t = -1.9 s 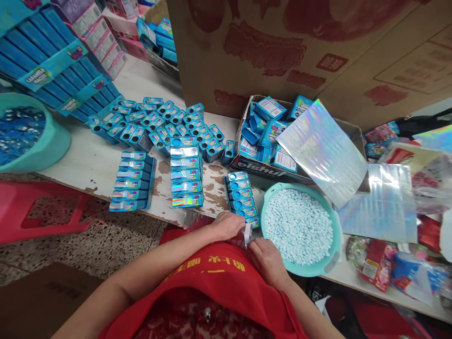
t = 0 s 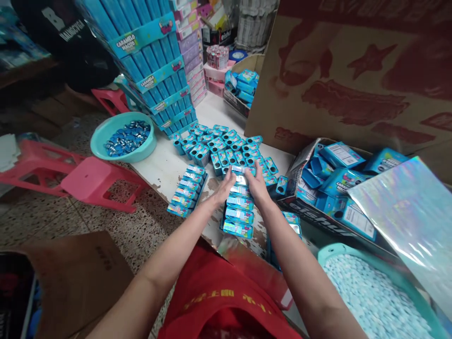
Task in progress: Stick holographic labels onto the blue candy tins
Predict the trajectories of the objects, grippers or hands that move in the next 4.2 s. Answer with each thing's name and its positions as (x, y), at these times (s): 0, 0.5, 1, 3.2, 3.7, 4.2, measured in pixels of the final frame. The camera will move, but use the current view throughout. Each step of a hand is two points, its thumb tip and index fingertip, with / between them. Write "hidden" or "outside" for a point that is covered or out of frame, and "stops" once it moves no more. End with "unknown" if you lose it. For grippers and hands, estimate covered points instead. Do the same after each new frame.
row of blue candy tins: (239, 203) (201, 200) (179, 182) stops
holographic label: (238, 169) (209, 165) (188, 156) stops

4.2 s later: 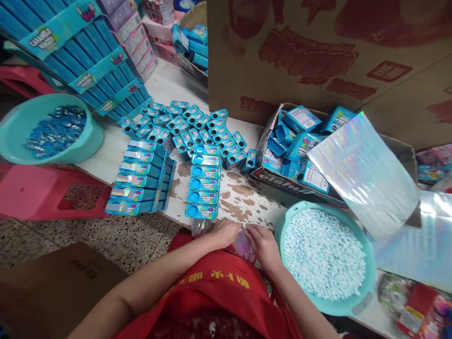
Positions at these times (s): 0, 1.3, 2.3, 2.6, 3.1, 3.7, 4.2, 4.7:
holographic label: hidden (256, 240) (188, 215) (191, 213) stops
left hand: (241, 230)/(238, 234) (250, 220)/(254, 222) (177, 210)/(182, 206) (183, 207)/(187, 206) (194, 233)/(189, 212) (241, 229)/(240, 231) (239, 223)/(238, 229) (230, 232)/(232, 239)
right hand: (248, 233)/(244, 226) (262, 241)/(262, 246) (197, 214)/(200, 218) (201, 213)/(207, 218) (212, 207)/(220, 203) (248, 233)/(246, 228) (248, 240)/(245, 241) (242, 224)/(248, 226)

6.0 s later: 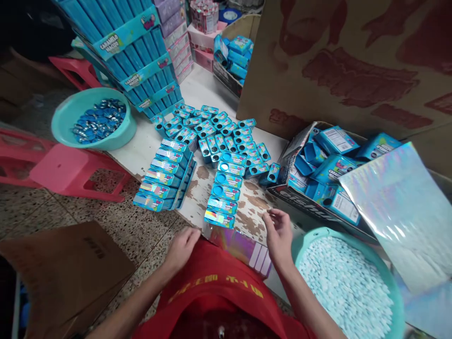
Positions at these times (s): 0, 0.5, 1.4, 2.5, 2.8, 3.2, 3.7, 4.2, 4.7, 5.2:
holographic label: hidden hidden (233, 218) (219, 190) stops
holographic label: hidden hidden hidden hidden hidden hidden hidden hidden (251, 234) (223, 176)
left hand: (201, 233)/(204, 233) (247, 236)/(246, 242) (229, 219)/(229, 220) (198, 205)/(202, 202) (225, 244)/(230, 240) (236, 234)/(239, 235) (235, 235)/(239, 235) (233, 234)/(238, 234) (246, 234)/(247, 241) (214, 172)/(219, 169)
right hand: (264, 214)/(268, 212) (254, 248)/(249, 236) (242, 215)/(243, 217) (251, 197)/(256, 195) (251, 240)/(251, 232) (248, 251)/(243, 240) (246, 247)/(244, 238) (250, 255)/(250, 259) (256, 233)/(261, 235) (231, 174)/(233, 178)

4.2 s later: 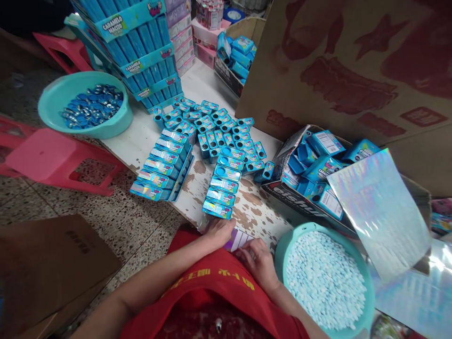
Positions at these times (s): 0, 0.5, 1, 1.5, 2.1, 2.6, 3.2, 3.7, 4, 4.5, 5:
holographic label: hidden (245, 226) (220, 170) stops
left hand: (227, 228)/(232, 228) (242, 224)/(242, 231) (213, 165)/(218, 162) (214, 172)/(215, 170) (224, 237)/(237, 229) (223, 230)/(228, 231) (227, 230)/(229, 230) (225, 230)/(227, 231) (227, 226)/(227, 230) (227, 227)/(227, 230) (245, 237)/(250, 230)
right hand: (243, 246)/(243, 250) (252, 223)/(255, 226) (230, 167)/(231, 171) (232, 169)/(240, 167) (241, 231)/(238, 233) (237, 235)/(233, 229) (233, 234)/(232, 225) (234, 234)/(234, 237) (233, 234)/(231, 229) (233, 233)/(232, 238) (256, 230)/(256, 236)

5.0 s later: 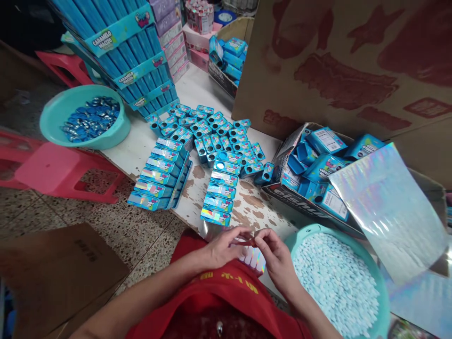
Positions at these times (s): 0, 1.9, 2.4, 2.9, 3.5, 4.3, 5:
holographic label: (249, 241) (222, 167) stops
right hand: (256, 237)/(257, 243) (241, 166)/(247, 165) (232, 233)/(228, 236) (232, 239)/(229, 235) (235, 240)/(230, 231) (232, 245)/(226, 233) (231, 247)/(224, 234)

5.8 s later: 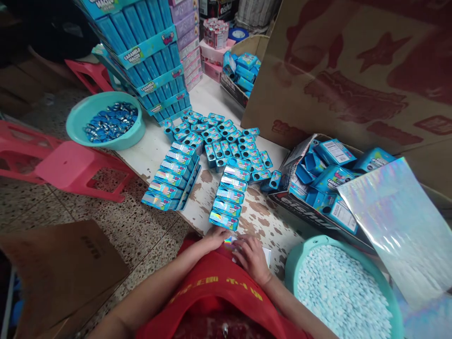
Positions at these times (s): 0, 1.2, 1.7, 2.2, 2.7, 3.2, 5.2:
row of blue candy tins: (230, 194) (230, 194) (230, 194) (230, 194) (230, 194) (230, 194) (151, 167)
holographic label: (218, 217) (218, 217) (218, 217) (218, 217) (218, 217) (218, 217) (128, 196)
holographic label: (220, 204) (220, 204) (220, 204) (220, 204) (220, 204) (220, 204) (135, 179)
holographic label: (223, 192) (223, 192) (223, 192) (223, 192) (223, 192) (223, 192) (144, 165)
holographic label: (227, 180) (227, 180) (227, 180) (227, 180) (227, 180) (227, 180) (151, 151)
holographic label: (231, 169) (231, 169) (231, 169) (231, 169) (231, 169) (231, 169) (156, 135)
holographic label: hidden hidden (250, 236) (240, 211) (232, 161) (233, 161) (164, 125)
left hand: (230, 233)/(230, 237) (229, 232)/(229, 238) (223, 237)/(226, 242) (236, 211)/(236, 219) (227, 158)/(230, 155) (231, 157)/(229, 155) unknown
right hand: (235, 250)/(233, 243) (235, 249)/(234, 253) (259, 235)/(259, 240) (250, 210)/(247, 214) (242, 158)/(240, 163) (242, 162)/(243, 165) (187, 163)/(197, 153)

